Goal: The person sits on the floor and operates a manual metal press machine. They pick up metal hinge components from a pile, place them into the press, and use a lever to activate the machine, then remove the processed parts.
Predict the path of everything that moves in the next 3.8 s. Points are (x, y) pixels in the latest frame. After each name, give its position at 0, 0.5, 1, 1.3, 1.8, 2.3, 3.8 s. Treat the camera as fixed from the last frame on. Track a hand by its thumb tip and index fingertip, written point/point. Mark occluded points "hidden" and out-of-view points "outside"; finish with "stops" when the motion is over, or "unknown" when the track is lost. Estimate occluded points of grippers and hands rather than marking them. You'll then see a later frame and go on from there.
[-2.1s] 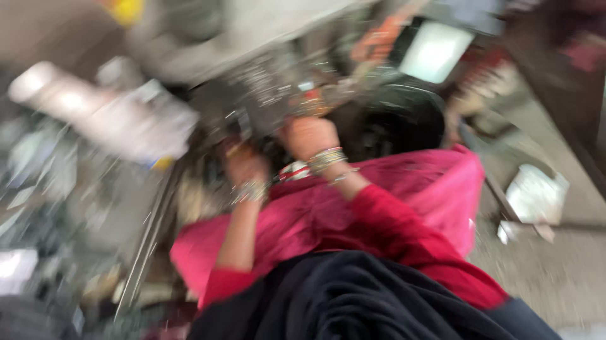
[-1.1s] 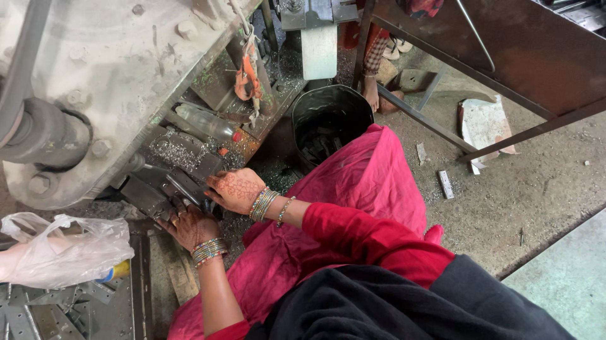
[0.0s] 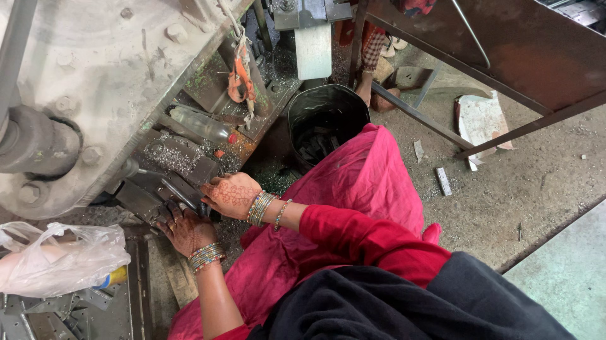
bent metal lever handle: (212, 196) (212, 197) (224, 191) (222, 189) (223, 185) (217, 189) (220, 202)
left hand: (203, 206)/(184, 208) (200, 211)/(183, 207) (203, 211)/(179, 202) (204, 213)/(182, 201) (202, 207)/(183, 200) (200, 214)/(178, 204) (193, 220)/(178, 209)
right hand: (205, 201)/(208, 192) (205, 201)/(208, 192) (234, 204)/(223, 197) (231, 202)/(225, 193) (229, 197)/(225, 190) (241, 230)/(231, 222) (239, 238)/(229, 227)

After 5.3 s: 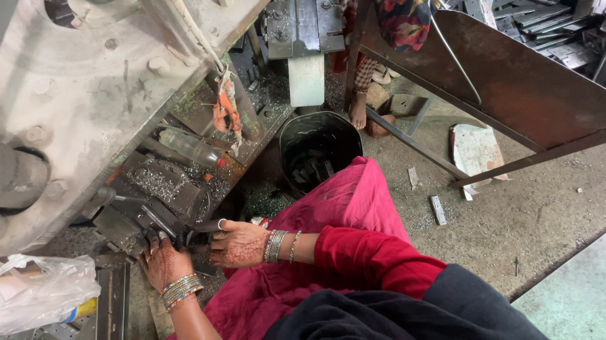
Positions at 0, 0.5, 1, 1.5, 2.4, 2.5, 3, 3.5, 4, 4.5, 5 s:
bent metal lever handle: (204, 228) (204, 228) (204, 229) (198, 229) (183, 231) (179, 229) (198, 232) (196, 229) (184, 229) (190, 232) (191, 232)
grey steel hinge: (154, 222) (152, 223) (150, 224) (148, 221) (127, 228) (123, 228) (121, 228) (112, 219) (90, 211) (84, 215) (84, 217)
left hand: (177, 247)/(161, 232) (178, 246)/(162, 234) (177, 246)/(159, 233) (173, 245)/(160, 232) (149, 234)/(145, 232) (150, 234)/(144, 231) (148, 235)/(141, 232) (140, 228)/(134, 224) (115, 213)/(113, 215) (108, 216)/(106, 213) (106, 216)/(100, 212)
right hand: (220, 262)/(220, 254) (222, 259)/(222, 253) (221, 259)/(224, 254) (214, 267)/(221, 257) (194, 222)/(202, 220) (187, 219)/(196, 218) (220, 236)/(230, 224) (215, 233)/(230, 221) (200, 235)/(214, 221) (209, 235)/(217, 223) (213, 241)/(224, 228)

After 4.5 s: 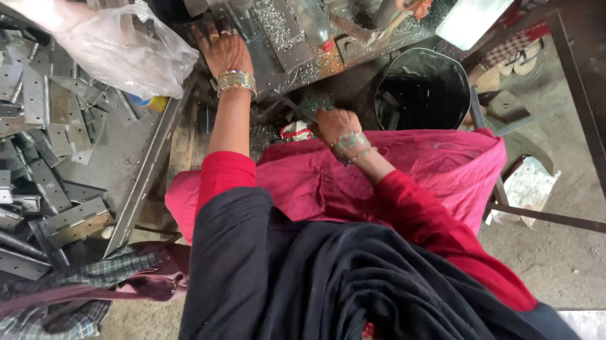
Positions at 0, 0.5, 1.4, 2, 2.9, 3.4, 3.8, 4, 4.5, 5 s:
bent metal lever handle: (295, 108) (296, 109) (291, 111) (291, 115) (313, 117) (308, 117) (292, 117) (286, 118) (293, 111) (297, 114)
grey steel hinge: hidden hidden hidden hidden (114, 163) (137, 168) (176, 138) (229, 105) (245, 74) (239, 53)
left hand: (236, 38)/(233, 35) (234, 36)/(229, 28) (221, 113)/(207, 89) (96, 137)/(58, 137) unknown
right hand: (311, 122)/(322, 118) (310, 130)/(323, 126) (311, 134)/(316, 118) (317, 133)/(320, 122) (331, 135)/(337, 128) (326, 136)/(333, 127) (311, 136)/(317, 129) (308, 136)/(313, 127) (306, 126)/(317, 114) (317, 129)/(326, 125)

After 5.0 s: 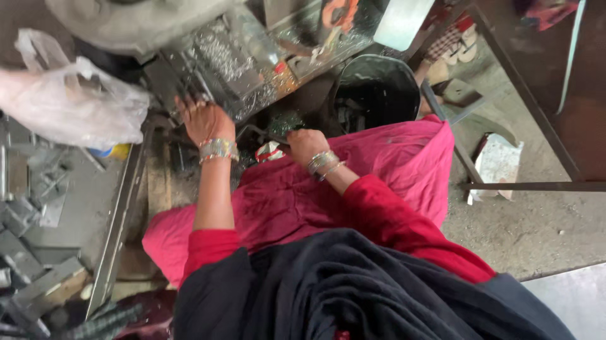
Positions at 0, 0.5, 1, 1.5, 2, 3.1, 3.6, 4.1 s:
bent metal lever handle: (262, 133) (262, 135) (254, 135) (257, 133) (258, 140) (257, 142) (252, 136) (243, 127)
grey steel hinge: (192, 87) (188, 93) (178, 94) (177, 85) (181, 82) (173, 88) (162, 75) (159, 73)
left hand: (219, 108)/(208, 99) (215, 114)/(205, 105) (209, 104)/(199, 99) (209, 103)/(203, 102) (207, 96)/(199, 90) (203, 98)/(200, 98) (192, 82)/(188, 77) (187, 82)/(183, 78)
right hand: (284, 144)/(292, 139) (276, 149)/(289, 147) (266, 144)/(282, 137) (274, 148)/(286, 143) (279, 147)/(287, 145) (274, 155)/(290, 149) (274, 146)/(281, 141) (257, 139)/(272, 131)

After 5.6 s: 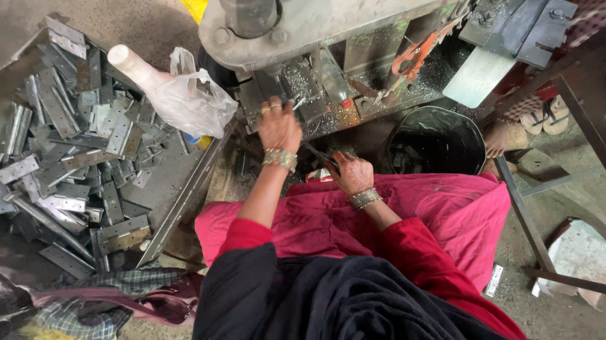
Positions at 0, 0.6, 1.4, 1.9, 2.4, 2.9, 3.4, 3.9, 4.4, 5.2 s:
bent metal lever handle: (314, 151) (312, 148) (314, 147) (311, 144) (315, 138) (308, 140) (303, 134) (308, 143) (310, 146) (298, 157)
grey steel hinge: (282, 104) (274, 113) (262, 102) (261, 96) (262, 88) (259, 85) (247, 83) (249, 83) (245, 79) hidden
left hand: (291, 122)/(285, 105) (286, 132)/(280, 128) (279, 123)/(275, 111) (279, 110)/(274, 104) (276, 108)/(273, 101) (270, 101)/(268, 97) (264, 100)/(262, 97) (260, 96)/(258, 95) (263, 92)/(260, 90) (124, 238)/(93, 248)
right hand: (326, 163)/(335, 159) (323, 161)/(329, 153) (325, 162)/(341, 160) (321, 158)/(337, 153) (330, 157)/(340, 157) (328, 150)/(336, 148) (322, 154)/(335, 154) (320, 154)/(336, 153) (321, 161)/(336, 156) (324, 166)/(332, 162)

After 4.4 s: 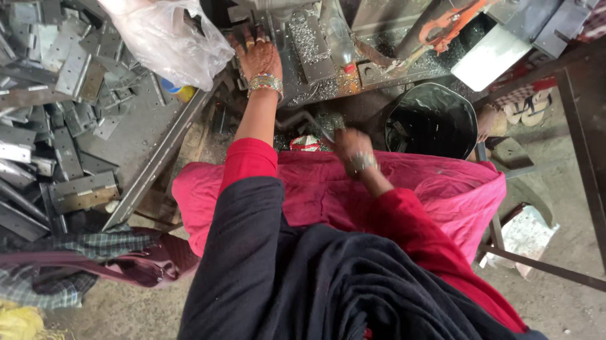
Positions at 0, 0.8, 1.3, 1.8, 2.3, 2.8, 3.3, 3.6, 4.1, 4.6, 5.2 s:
bent metal lever handle: (312, 123) (300, 132) (305, 132) (306, 129) (308, 128) (310, 127) (311, 126) (311, 128) (314, 129) (324, 139) (320, 131)
grey steel hinge: hidden hidden hidden hidden (116, 149) (121, 148) (138, 137) (134, 149) (138, 146) (297, 95) (276, 78)
steel hinge with brownish leaf: (84, 192) (84, 192) (84, 192) (84, 192) (90, 176) (97, 160) (103, 143) (108, 147) (115, 142) (125, 147) (125, 147)
left hand: (270, 51)/(266, 47) (78, 193)/(35, 200) (53, 208)/(43, 210) (59, 206)/(40, 195) (98, 183)/(77, 169) (108, 158)/(69, 146) (163, 170)/(148, 151) (149, 180)/(143, 158) (152, 159)/(150, 144) (308, 117)/(310, 102) (289, 110)/(284, 97)
right hand: (322, 141)/(338, 139) (326, 148)/(335, 145) (334, 149)/(342, 148) (333, 150)/(340, 147) (335, 145)/(342, 145) (337, 146)/(343, 143) (338, 142)/(344, 142) (334, 146)/(342, 145) (334, 147)/(343, 142) (335, 150)/(343, 144) (331, 145)/(340, 140)

